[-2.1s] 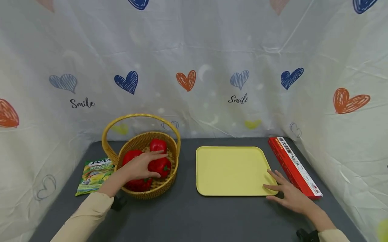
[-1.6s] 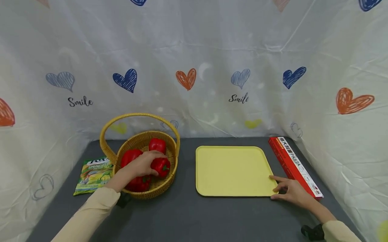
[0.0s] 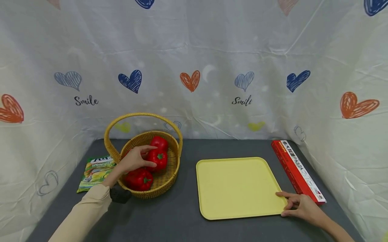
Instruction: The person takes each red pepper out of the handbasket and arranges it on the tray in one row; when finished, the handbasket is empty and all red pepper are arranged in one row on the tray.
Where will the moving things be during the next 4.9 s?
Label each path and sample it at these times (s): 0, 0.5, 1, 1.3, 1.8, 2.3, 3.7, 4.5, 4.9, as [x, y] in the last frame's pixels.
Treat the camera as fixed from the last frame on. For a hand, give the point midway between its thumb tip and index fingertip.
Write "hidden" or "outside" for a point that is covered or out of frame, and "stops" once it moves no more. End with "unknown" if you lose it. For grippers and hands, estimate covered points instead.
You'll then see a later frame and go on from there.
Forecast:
red bell pepper: [157, 159] [162, 156] [198, 165] [225, 165] [239, 159] [255, 158] [263, 158] stops
left hand: [155, 157] [156, 152] [192, 161] [220, 161] [235, 156] [252, 155] [261, 156] [253, 154] [223, 160]

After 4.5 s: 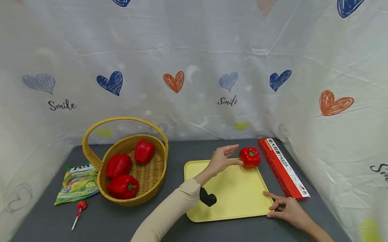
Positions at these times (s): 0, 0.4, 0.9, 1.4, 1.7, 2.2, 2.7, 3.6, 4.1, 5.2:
red bell pepper: [123, 187] [123, 187] [123, 187] [123, 187] [124, 188] [127, 184] [135, 179] [157, 165] [191, 164] [223, 159]
left hand: [240, 154] [209, 162] [157, 175] [128, 181] [130, 185] [129, 180] [133, 173] [152, 160] [186, 159] [221, 154]

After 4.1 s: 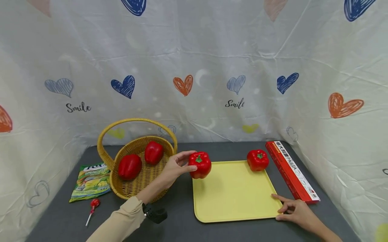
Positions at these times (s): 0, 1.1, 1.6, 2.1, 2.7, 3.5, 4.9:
red bell pepper: [199, 165] [231, 160] [239, 160] stops
left hand: [195, 160] [229, 155] [236, 156] [238, 156] [237, 155] [197, 162] [151, 144]

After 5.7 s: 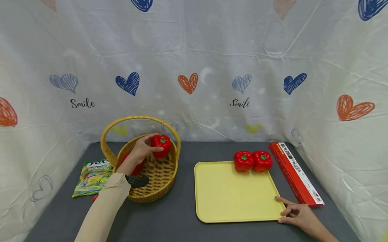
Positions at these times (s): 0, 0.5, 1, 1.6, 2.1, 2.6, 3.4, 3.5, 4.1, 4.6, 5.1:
red bell pepper: [161, 146] [159, 149] [159, 156] [192, 165] [215, 163] [221, 161] [226, 160] stops
left hand: [159, 141] [156, 145] [154, 152] [188, 160] [214, 158] [220, 156] [225, 156] [225, 157] [224, 155] [188, 159] [139, 146]

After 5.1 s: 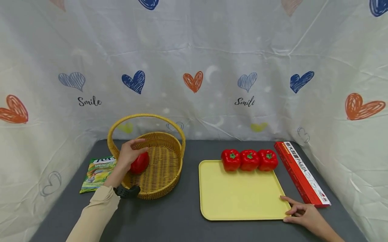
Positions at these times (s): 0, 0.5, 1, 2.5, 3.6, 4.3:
red bell pepper: [139, 162] [146, 161] [154, 160] [163, 148] [204, 165] [208, 163]
left hand: [144, 144] [147, 147] [159, 149] [160, 144] [203, 161] [207, 160]

